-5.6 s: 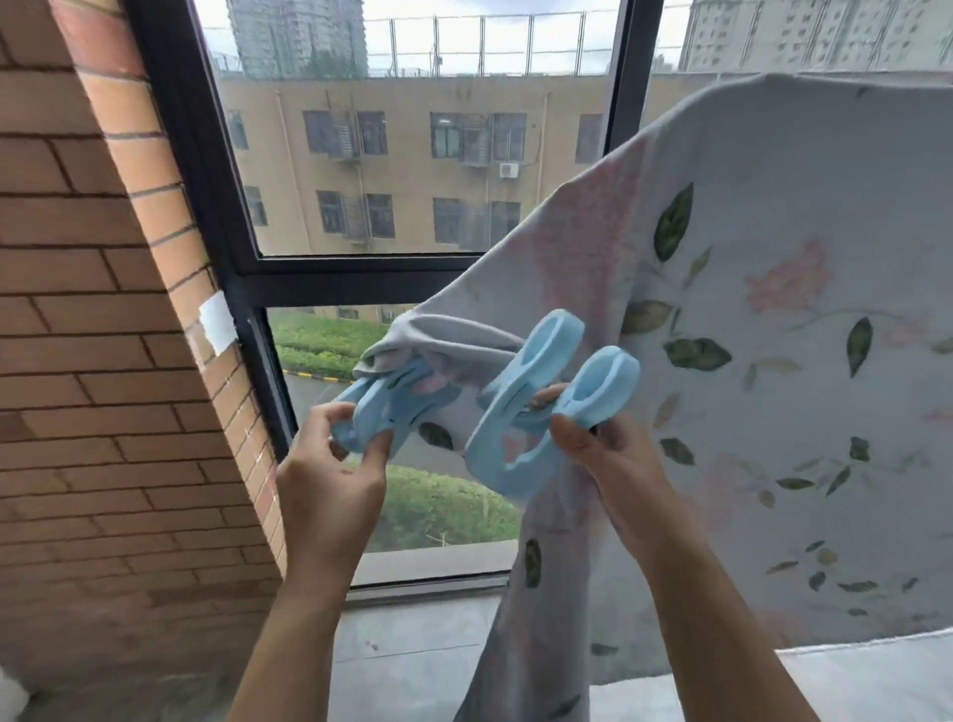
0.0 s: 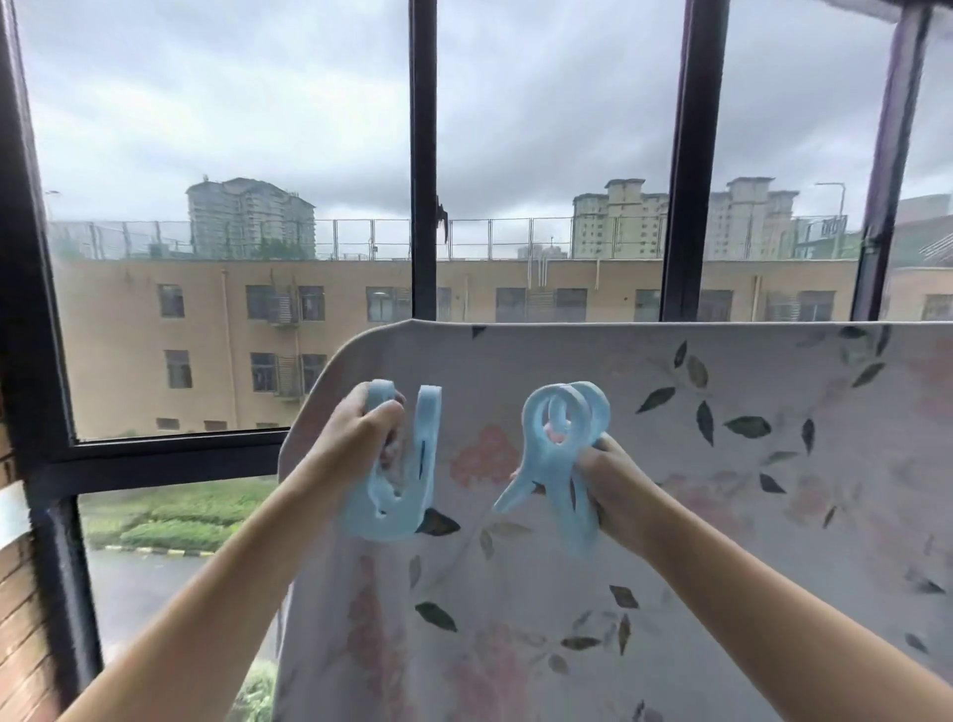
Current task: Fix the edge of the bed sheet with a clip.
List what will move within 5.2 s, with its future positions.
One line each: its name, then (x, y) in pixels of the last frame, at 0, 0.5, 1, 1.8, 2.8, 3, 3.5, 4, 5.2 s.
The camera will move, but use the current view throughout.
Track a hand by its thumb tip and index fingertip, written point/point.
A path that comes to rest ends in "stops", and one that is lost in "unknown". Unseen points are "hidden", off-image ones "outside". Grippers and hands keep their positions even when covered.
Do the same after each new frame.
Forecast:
light blue plastic clip: (558, 459) (552, 492) (517, 355) (460, 278) (453, 301) stops
light blue plastic clip: (398, 464) (404, 442) (411, 419) (390, 419) (410, 421) (460, 426) (580, 399) (599, 417) (675, 396)
floral bed sheet: (625, 521) (625, 521) (625, 521) (554, 451) (567, 468) (597, 476) (597, 476) (593, 485) (594, 485)
right hand: (510, 452)/(521, 455) (522, 477)/(528, 490) (554, 317)/(525, 338) (431, 265)/(436, 234) (472, 285)/(463, 234) (539, 327)/(521, 273) (616, 423)/(577, 393) (601, 411)/(613, 396) (685, 394)/(702, 370)

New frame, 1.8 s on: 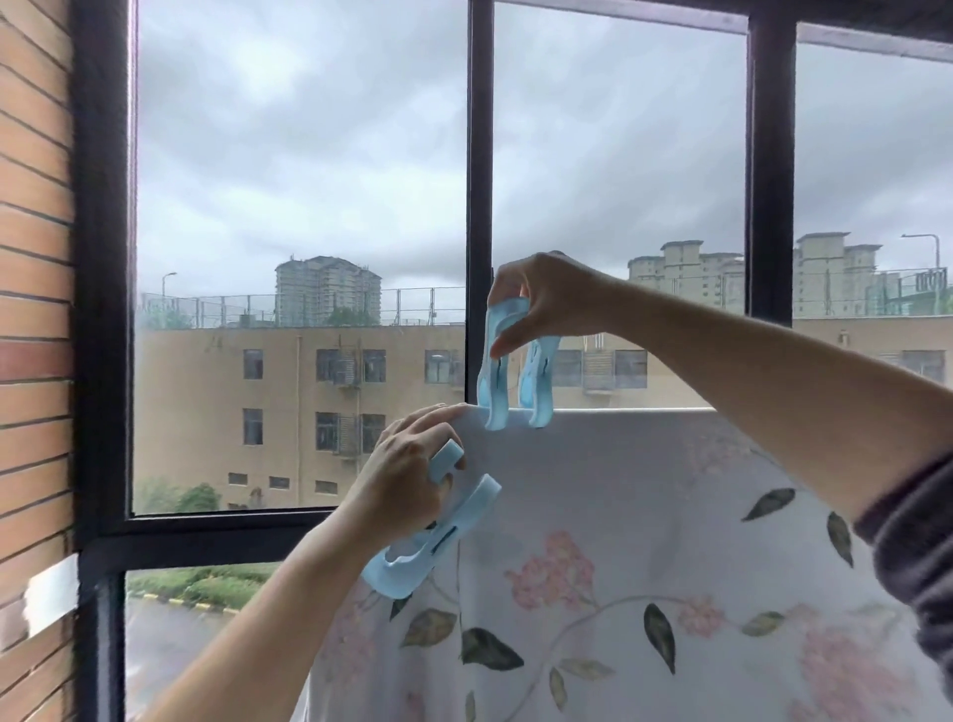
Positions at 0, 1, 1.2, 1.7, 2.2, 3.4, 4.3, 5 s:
light blue plastic clip: (517, 362) (508, 386) (508, 386) (508, 386) (508, 386) (508, 386) hidden hidden
light blue plastic clip: (432, 529) (455, 537) (516, 549) (673, 521) (691, 528) (791, 501) outside outside
floral bed sheet: (633, 566) (646, 578) (684, 590) (684, 590) (680, 601) (680, 598) (798, 596) (863, 569)
left hand: (445, 471)/(463, 469) (461, 472)/(474, 468) (498, 483)/(522, 473) (651, 465)/(632, 470) (586, 444)/(586, 391) (694, 438)/(660, 405) (937, 432)/(889, 409) outside
right hand: (483, 349)/(489, 314) (530, 371)/(520, 312) (615, 424)/(588, 355) (733, 565)/(667, 507) (695, 522)/(707, 498) (805, 501)/(824, 467) outside outside

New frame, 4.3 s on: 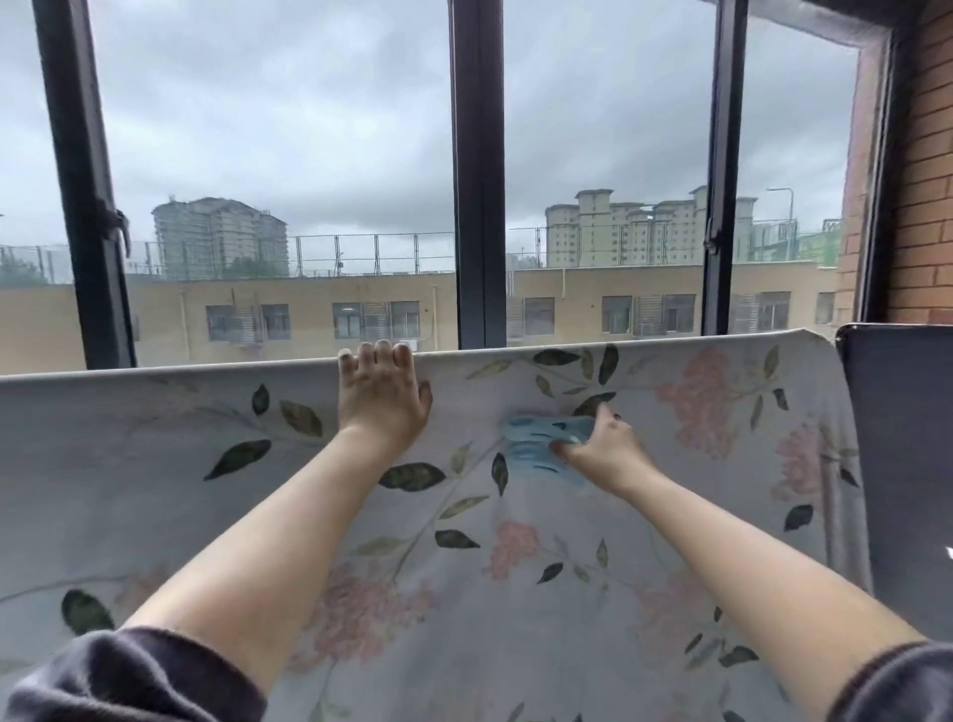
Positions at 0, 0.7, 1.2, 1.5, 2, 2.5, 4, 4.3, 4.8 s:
light blue plastic clip: (546, 445) (678, 411) (787, 404) (846, 389) (922, 355) (901, 313) (785, 319) stops
floral bed sheet: (454, 536) (549, 498) (599, 490) (620, 474) (619, 469) (616, 465) (579, 472) (577, 475) (577, 481)
left hand: (425, 378)/(396, 355) (648, 341)/(621, 341) (726, 335)/(701, 336) (779, 333)/(749, 332) (842, 349)/(850, 335) (886, 334)/(864, 312) (765, 336)/(739, 344) stops
right hand: (553, 437)/(593, 410) (682, 406)/(711, 384) (795, 395)/(824, 377) (853, 379)/(875, 367) (935, 351)/(932, 325) (938, 299)/(899, 272) (831, 349)/(805, 357) (858, 373)/(809, 384) (848, 405)/(844, 409)

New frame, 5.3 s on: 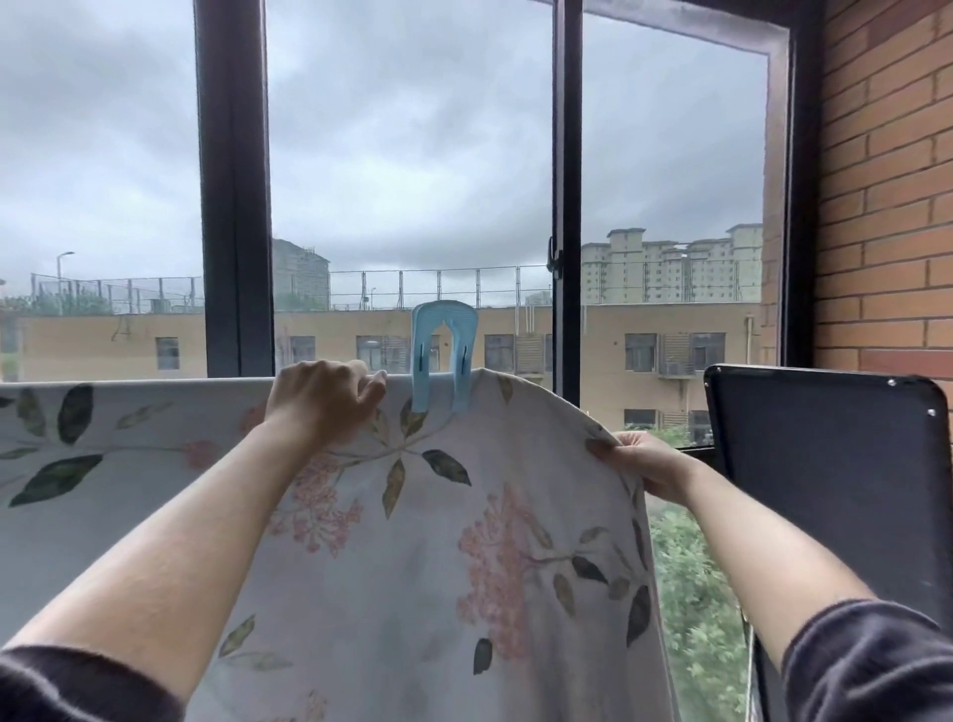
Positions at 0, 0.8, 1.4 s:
floral bed sheet: (343, 548) (379, 544) (273, 564)
left hand: (380, 366)/(355, 390) (382, 366)/(351, 393) (377, 523)/(380, 463)
right hand: (579, 451)/(581, 463) (628, 449)/(612, 457) (556, 490)/(531, 492)

